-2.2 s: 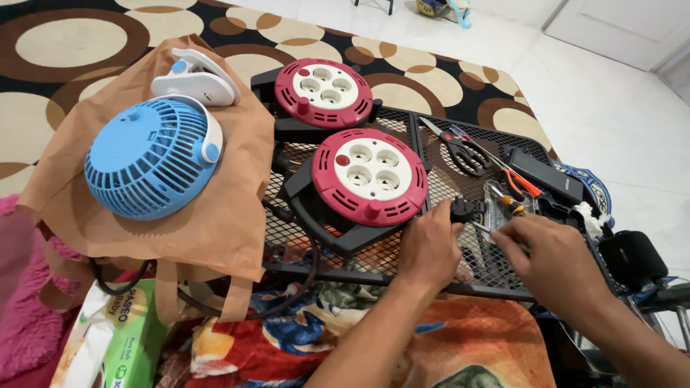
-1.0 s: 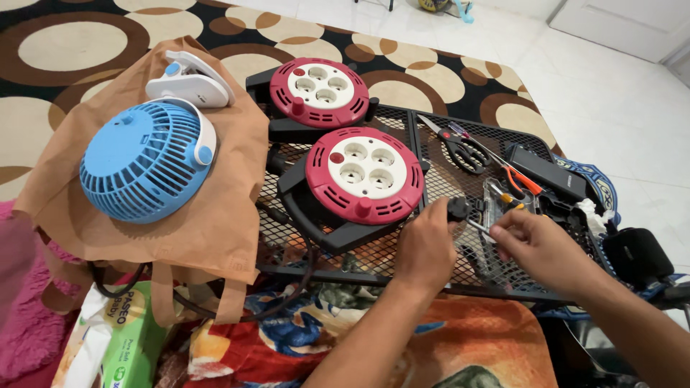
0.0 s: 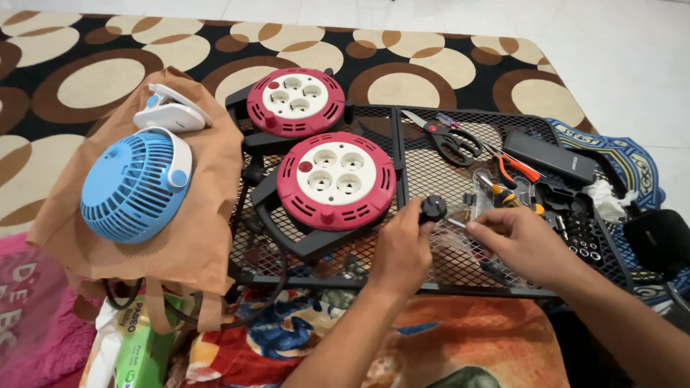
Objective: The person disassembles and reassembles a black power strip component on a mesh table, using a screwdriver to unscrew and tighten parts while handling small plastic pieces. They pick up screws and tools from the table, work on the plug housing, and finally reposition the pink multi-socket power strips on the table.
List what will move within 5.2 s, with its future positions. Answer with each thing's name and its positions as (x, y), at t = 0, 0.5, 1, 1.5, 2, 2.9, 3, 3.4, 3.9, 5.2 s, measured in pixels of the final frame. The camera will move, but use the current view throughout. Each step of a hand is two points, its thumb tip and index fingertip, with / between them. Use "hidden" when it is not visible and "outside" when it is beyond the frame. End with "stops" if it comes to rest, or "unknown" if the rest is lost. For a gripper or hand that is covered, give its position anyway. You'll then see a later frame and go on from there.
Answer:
pink and black extension cord reel: (332, 185) (332, 185) (332, 185) (332, 185) (332, 185) (332, 185) (332, 185) (331, 179) (330, 182) (364, 181)
black power plug: (432, 209) (435, 210) (436, 210) (431, 207) (433, 204) (450, 207) stops
slim metal screwdriver: (466, 227) (460, 230) (462, 227) (483, 228) (497, 207) (486, 213) (486, 213) (486, 212) (488, 210) (502, 208)
left hand: (428, 223)/(423, 200) (421, 227)/(419, 202) (425, 226)/(427, 199) (433, 217)/(428, 191) (425, 218)/(420, 172) (353, 239)/(325, 195) (351, 230)/(326, 190) (317, 203)/(313, 175) (311, 205)/(278, 185) (357, 229)/(341, 181)
right hand: (468, 231)/(468, 238) (459, 232)/(462, 229) (473, 243)/(474, 234) (466, 234)/(475, 220) (492, 208)/(498, 205) (476, 210)/(484, 204) (477, 209)/(482, 203) (478, 208)/(482, 203) (479, 207)/(484, 204) (491, 205)/(496, 214)

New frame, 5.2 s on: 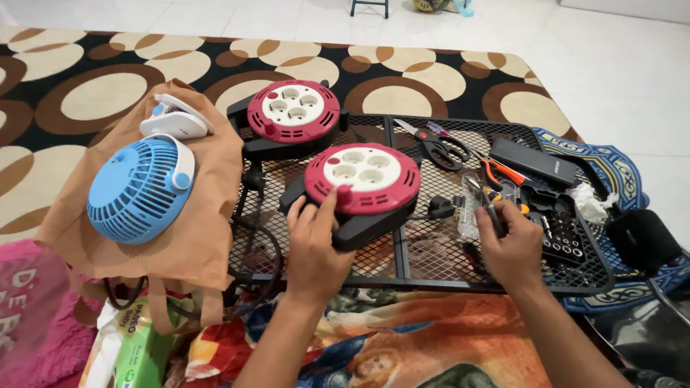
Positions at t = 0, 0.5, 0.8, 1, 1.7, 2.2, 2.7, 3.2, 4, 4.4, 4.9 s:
pink and black extension cord reel: (358, 186) (365, 198) (380, 203) (379, 200) (390, 185) (405, 126) (417, 115) (426, 137) (428, 151) stops
black power plug: (440, 207) (436, 235) (441, 222) (447, 205) (451, 208) (492, 137) (498, 120) hidden hidden hidden hidden
slim metal screwdriver: (492, 213) (481, 222) (481, 218) (500, 208) (484, 211) (493, 230) (493, 233) (493, 235) (508, 229) (515, 230) (517, 232)
left hand: (353, 233)/(336, 187) (345, 245)/(333, 194) (349, 242)/(339, 187) (344, 235)/(338, 178) (386, 212)/(388, 192) (382, 153)/(382, 127) (420, 144)/(424, 121) (423, 183)/(437, 160) (398, 198)/(395, 162) (326, 156)/(295, 110) (325, 181)/(304, 136)
right hand: (481, 210)/(487, 219) (451, 242)/(471, 212) (453, 228)/(459, 206) (466, 213)/(475, 186) (468, 214)/(477, 183) (470, 233)/(481, 212) (469, 236)/(476, 225) (470, 237)/(477, 228) (487, 232)/(494, 226) (496, 231)/(501, 227) (499, 232)/(503, 225)

